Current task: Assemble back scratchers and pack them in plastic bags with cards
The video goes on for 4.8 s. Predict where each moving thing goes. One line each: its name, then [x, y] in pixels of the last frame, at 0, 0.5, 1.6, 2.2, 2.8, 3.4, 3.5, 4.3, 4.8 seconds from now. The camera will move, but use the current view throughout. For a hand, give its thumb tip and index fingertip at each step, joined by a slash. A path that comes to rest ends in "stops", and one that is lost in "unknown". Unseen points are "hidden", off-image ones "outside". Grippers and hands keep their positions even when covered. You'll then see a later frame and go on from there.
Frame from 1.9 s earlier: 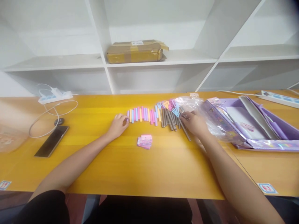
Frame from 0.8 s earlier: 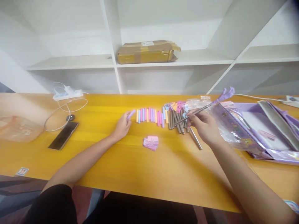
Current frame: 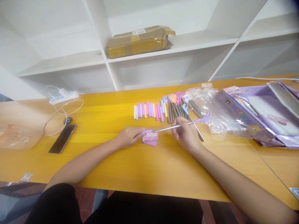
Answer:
purple handle grip: [145, 132] [145, 131] [141, 130] [138, 132] [139, 135] [138, 137] stops
telescopic back scratcher with purple claw: [182, 125] [180, 125] [173, 123] [162, 130] [158, 134] [157, 138] stops
left hand: [143, 134]/[149, 130] [143, 133]/[148, 128] [143, 132]/[146, 128] [135, 129]/[139, 131] [135, 131]/[139, 134] [135, 134]/[139, 135] [135, 134]/[139, 135] [136, 136]/[139, 136] [137, 136]/[140, 137]
right hand: [177, 118]/[174, 125] [176, 118]/[172, 125] [194, 109]/[191, 115] [169, 124]/[170, 128] [159, 136]/[162, 134] [157, 139]/[161, 137] stops

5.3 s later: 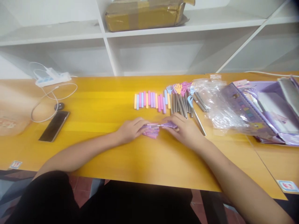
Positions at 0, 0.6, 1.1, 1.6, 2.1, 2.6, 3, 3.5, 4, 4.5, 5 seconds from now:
purple handle grip: [146, 126] [146, 128] [146, 129] [143, 126] [125, 116] [98, 117] [94, 117] [93, 115] [97, 116] [96, 116] [105, 113]
telescopic back scratcher with purple claw: [163, 126] [161, 129] [159, 130] [160, 130] [163, 121] [178, 119] [176, 121] [174, 119] [173, 119] [176, 119] [175, 115]
left hand: [147, 130]/[149, 124] [147, 131]/[147, 128] [143, 129]/[146, 128] [137, 127]/[150, 126] [127, 119]/[126, 117] [105, 119]/[102, 117] [97, 115]/[93, 118] [96, 112]/[90, 116] [95, 113]/[94, 116] [94, 111]/[92, 118] [101, 112]/[102, 115]
right hand: [165, 127]/[163, 122] [162, 130]/[163, 130] [162, 129]/[162, 130] [164, 129]/[166, 132] [189, 123]/[193, 128] [245, 121]/[250, 125] [238, 124]/[246, 127] [240, 125]/[237, 124] [239, 126]/[236, 125] [246, 124]/[242, 122] [245, 119]/[236, 115]

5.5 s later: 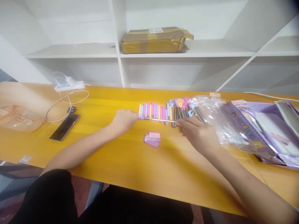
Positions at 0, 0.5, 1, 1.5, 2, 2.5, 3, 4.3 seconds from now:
purple handle grip: [139, 118] [140, 118] [143, 114] [141, 114] [137, 112] [143, 114] [142, 111] [103, 110]
telescopic back scratcher with purple claw: [164, 121] [155, 121] [160, 116] [160, 117] [158, 117] [161, 117] [162, 115] [190, 123]
left hand: [130, 117]/[131, 120] [138, 120]/[138, 122] [144, 114]/[143, 115] [143, 116]/[142, 115] [142, 115]/[143, 116] [140, 115]/[146, 116] [138, 111]/[144, 113] [99, 109]/[106, 109]
right hand: [189, 127]/[178, 122] [162, 124]/[160, 121] [170, 118]/[170, 116] [169, 118]/[168, 116] [171, 120]/[165, 119] [176, 120]/[166, 119] [181, 117]/[168, 116] [291, 140]/[279, 133]

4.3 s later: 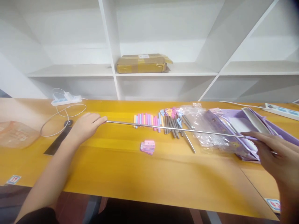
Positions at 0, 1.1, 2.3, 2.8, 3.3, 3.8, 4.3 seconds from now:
purple handle grip: [102, 121] [104, 125] [110, 129] [134, 134] [141, 135] stops
telescopic back scratcher with purple claw: [178, 129] [176, 133] [174, 131] [159, 135] [153, 136] stops
left hand: [98, 121]/[105, 121] [101, 126]/[108, 125] [108, 130]/[115, 128] [131, 136]/[136, 134] [138, 135]/[143, 135] [139, 136]/[144, 135] [141, 136]/[143, 135]
right hand: [253, 139]/[245, 134] [253, 143]/[242, 136] [236, 137]/[227, 132] [186, 135]/[174, 134] [162, 137]/[157, 135] stops

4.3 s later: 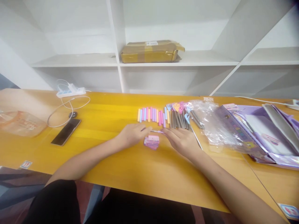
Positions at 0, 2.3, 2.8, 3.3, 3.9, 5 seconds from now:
purple handle grip: [146, 130] [105, 111] [106, 111] [123, 112] [144, 135] [146, 128]
telescopic back scratcher with purple claw: [159, 132] [189, 120] [193, 118] [180, 113] [155, 136] [160, 124]
left hand: [144, 130]/[148, 129] [107, 111]/[109, 111] [107, 110]/[109, 111] [125, 114]/[128, 113] [143, 136]/[148, 134] [145, 130]/[146, 128]

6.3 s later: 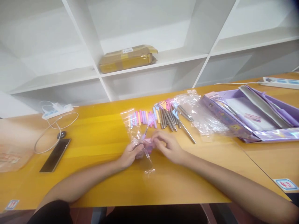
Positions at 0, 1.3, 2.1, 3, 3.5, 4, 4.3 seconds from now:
purple handle grip: [141, 142] [165, 136] [166, 139] [163, 145] [156, 134] [156, 138] [154, 141]
telescopic back scratcher with purple claw: [148, 127] [151, 131] [151, 133] [148, 140] [138, 130] [134, 133] [132, 135]
long clear plastic bag: [139, 141] [110, 123] [113, 124] [110, 125] [101, 121] [104, 122] [105, 125]
left hand: [144, 145]/[148, 146] [115, 119]/[126, 116] [118, 121]/[129, 121] [140, 139]/[141, 137] [130, 128]/[132, 128] [134, 132]/[135, 130] [137, 136]/[140, 134]
right hand: [154, 139]/[152, 142] [157, 133]/[154, 135] [157, 136]/[152, 135] [152, 145]/[150, 129] [154, 135]/[158, 141] [153, 138]/[153, 139] [152, 142]/[151, 130]

